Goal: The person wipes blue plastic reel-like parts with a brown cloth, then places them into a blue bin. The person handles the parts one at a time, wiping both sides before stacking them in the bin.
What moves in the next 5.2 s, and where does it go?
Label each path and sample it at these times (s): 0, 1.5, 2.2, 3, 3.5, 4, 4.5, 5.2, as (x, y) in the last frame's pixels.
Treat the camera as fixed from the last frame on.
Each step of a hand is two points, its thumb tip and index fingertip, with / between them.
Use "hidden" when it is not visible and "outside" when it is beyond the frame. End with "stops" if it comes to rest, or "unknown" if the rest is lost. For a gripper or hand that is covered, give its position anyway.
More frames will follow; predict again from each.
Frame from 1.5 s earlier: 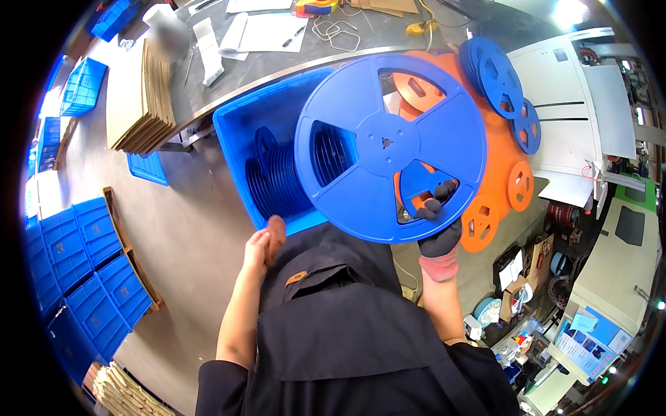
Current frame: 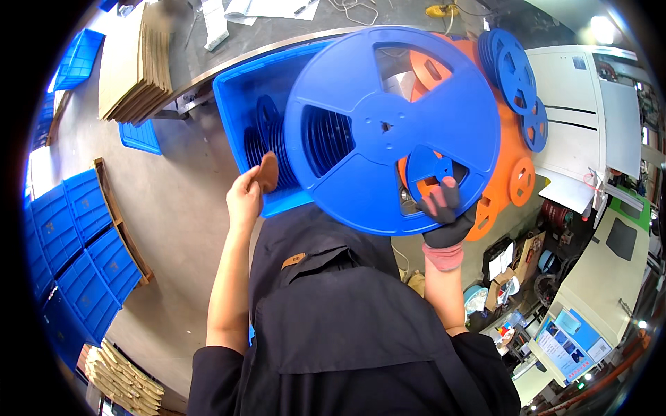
brown cloth: (267, 173) (281, 235) (353, 222) (380, 218) (352, 206) (354, 101) (379, 131) (380, 178)
blue plastic reel: (388, 129) (340, 117) hidden hidden hidden hidden hidden hidden
blue plastic reel: (533, 123) (533, 123) (533, 123) (528, 141) (515, 153) (430, 166) (414, 176) (427, 172)
left hand: (254, 182)/(256, 167) (270, 240)/(272, 229) (348, 227)/(348, 219) (377, 222)/(375, 215) (346, 209)/(346, 200) (344, 162)/(358, 129) (385, 187)/(395, 158) (370, 198)/(377, 180)
right hand: (477, 195)/(455, 192) (336, 141)/(350, 128) (492, 149)/(501, 152) (512, 168)/(514, 161) (532, 204)/(526, 186) (495, 213)/(483, 199) (486, 214)/(482, 209) (500, 218)/(486, 205)

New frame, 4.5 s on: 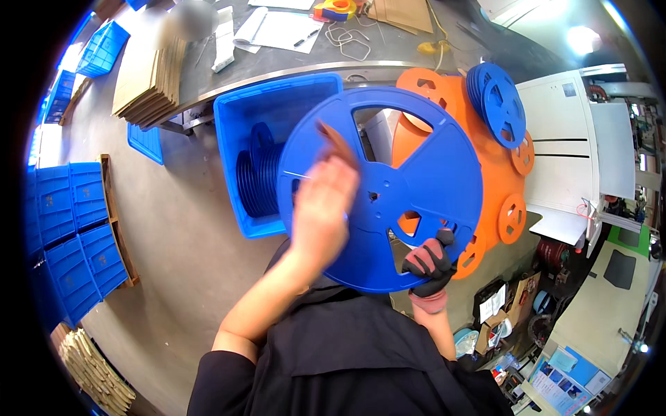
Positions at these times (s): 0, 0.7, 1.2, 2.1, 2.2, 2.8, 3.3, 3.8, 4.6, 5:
brown cloth: (337, 147) (338, 192) (419, 166) (311, 140) (296, 167) hidden hidden hidden hidden hidden
blue plastic reel: (376, 194) (383, 187) (387, 209) (353, 216) (358, 204) (316, 193) (326, 201) (318, 222) (312, 236) (304, 212)
left hand: (341, 201)/(351, 172) (328, 212)/(333, 194) (413, 215)/(432, 205) (309, 167)/(318, 157) (287, 184)/(292, 171) (305, 216)/(342, 207) (314, 232)/(351, 208) (311, 264)/(334, 223) (308, 267)/(333, 230) (300, 234)/(329, 217)
right hand: (455, 238)/(449, 231) (468, 241)/(450, 224) (459, 247)/(425, 248) (447, 242)/(424, 244) (453, 238)/(428, 239) (339, 290)/(346, 243) (450, 224)/(453, 195) (332, 250)/(350, 184) (422, 161)/(430, 142) (430, 215)/(436, 194)

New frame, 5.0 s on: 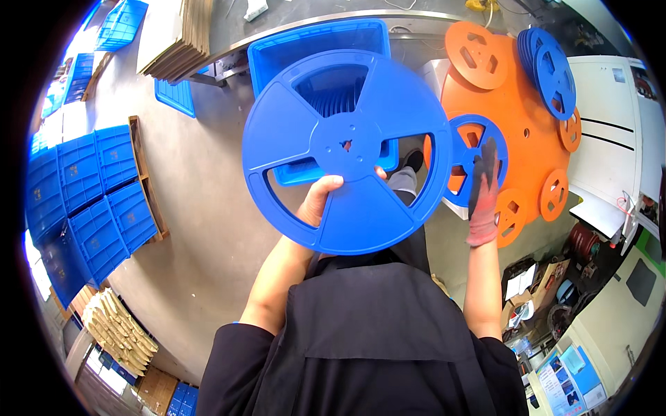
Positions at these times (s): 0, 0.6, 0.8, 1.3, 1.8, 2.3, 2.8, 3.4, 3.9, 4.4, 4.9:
brown cloth: hidden hidden (363, 200) (368, 212) (303, 141) (327, 137) (352, 135) (315, 144) (332, 148) (319, 168) (354, 223)
blue plastic reel: (348, 148) (339, 142) (352, 142) (392, 155) (410, 121) (394, 85) (393, 80) (372, 104) (379, 103) (383, 116) (383, 116)
left hand: (341, 175)/(373, 160) (378, 163)/(358, 140) (376, 160)/(355, 143) (378, 177)/(373, 164) (299, 125)/(285, 117) (303, 151)/(292, 133) (372, 128)/(387, 116) (297, 137)/(282, 127) (319, 140)/(306, 128) (314, 154)/(303, 144) (355, 217)/(353, 213)
right hand: (481, 171)/(488, 149) (381, 245)/(388, 188) (391, 221)/(394, 182) (425, 196)/(420, 185) (437, 157)/(432, 161) (420, 107)/(414, 108) (406, 112)/(417, 105) (373, 130)/(387, 112) (371, 143)/(369, 124) (409, 181)/(424, 158) (437, 205)/(446, 192)

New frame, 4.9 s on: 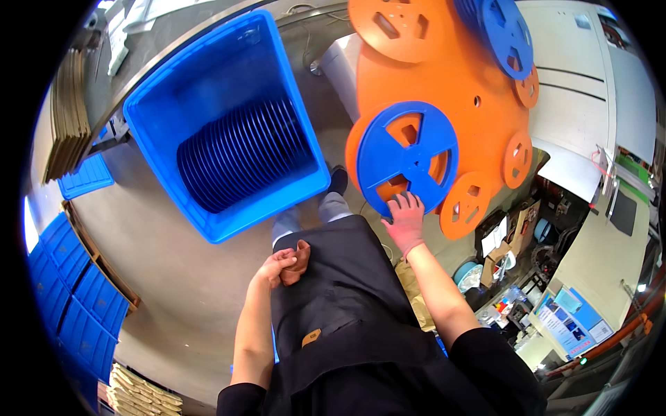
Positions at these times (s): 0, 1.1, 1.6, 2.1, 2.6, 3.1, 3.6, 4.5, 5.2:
brown cloth: (297, 262) hidden (461, 307) (308, 347) outside (212, 353) (199, 316) (176, 239) (275, 232)
blue plastic reel: (409, 161) (447, 179) (434, 253) (302, 398) (150, 267) (202, 242) (161, 231) (210, 148) (240, 105)
left hand: (294, 258)/(293, 249) (215, 362)/(135, 301) (408, 351)/(468, 340) (299, 375)/(283, 194) (175, 406)/(224, 359) (179, 386)/(242, 343) (138, 301)/(176, 299) (157, 232)/(163, 222) (277, 303)/(297, 282)
right hand: (383, 220)/(390, 202) (528, 281)/(559, 254) (553, 353)/(548, 365) outside outside (402, 382)/(436, 375) (317, 287)/(311, 249) (300, 253)/(264, 209) (355, 255)/(289, 197)

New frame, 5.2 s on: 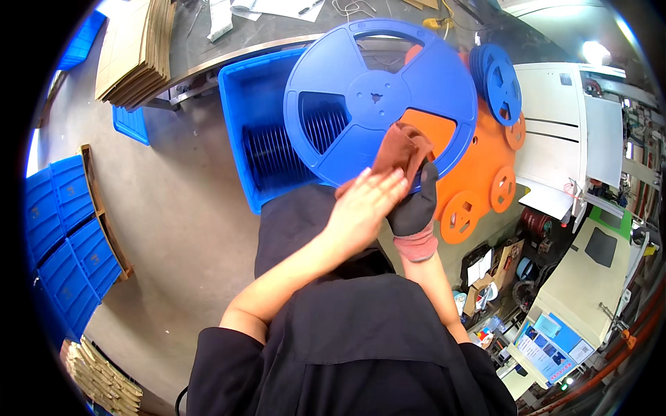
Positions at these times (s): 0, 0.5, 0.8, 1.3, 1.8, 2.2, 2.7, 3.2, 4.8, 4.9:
brown cloth: (398, 156) (336, 108) (329, 162) (287, 171) (254, 201) (254, 241) (251, 251) (252, 186) (295, 216) (299, 216)
blue plastic reel: (378, 102) (377, 107) (414, 87) (355, 109) (285, 145) (251, 184) (241, 191) (257, 158) hidden hidden
left hand: (376, 205)/(403, 181) (337, 141)/(346, 121) (327, 186)/(338, 177) (266, 143)/(284, 131) (237, 194)/(249, 171) (264, 240)/(259, 225) (261, 249)/(255, 230) (262, 198)/(257, 182) (294, 223)/(293, 220) (301, 223)/(299, 220)
right hand: (434, 166)/(408, 142) (438, 167)/(412, 146) (475, 163)/(457, 137) (421, 163)/(403, 145) (357, 157)/(337, 164) (296, 176)/(301, 162) (278, 168)/(262, 164) (281, 173)/(269, 164) (451, 127)/(467, 120) (461, 124)/(478, 121)

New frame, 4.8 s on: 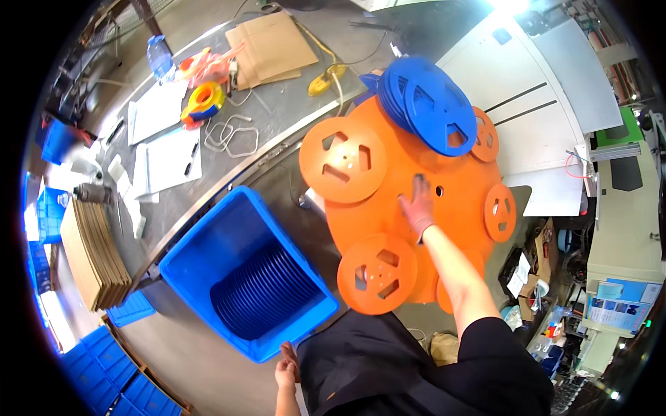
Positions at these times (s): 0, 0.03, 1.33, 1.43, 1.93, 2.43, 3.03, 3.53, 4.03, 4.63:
brown cloth: (290, 359) (294, 358) (265, 354) (261, 356) (197, 350) (278, 392) (255, 383) (200, 361) (244, 384) (248, 389)
blue plastic reel: (439, 108) (439, 108) (361, 312) (343, 335) (319, 369) (270, 382) (285, 376) (289, 380) outside (207, 393)
left hand: (292, 365)/(290, 362) (297, 364)/(295, 361) (267, 359)/(264, 351) (262, 361)/(259, 352) (205, 365)/(194, 350) (296, 409)/(292, 403) (273, 402)/(267, 393) (221, 373)/(214, 363) (283, 394)/(236, 359) (210, 390)/(223, 381)
right hand: (395, 206)/(410, 184) (406, 192)/(424, 172) (357, 367)/(358, 357) (350, 383)/(349, 372) (416, 370)/(390, 374) (365, 386)/(356, 378) (400, 383)/(373, 387) (376, 400)/(385, 390) outside (335, 325)/(327, 315)

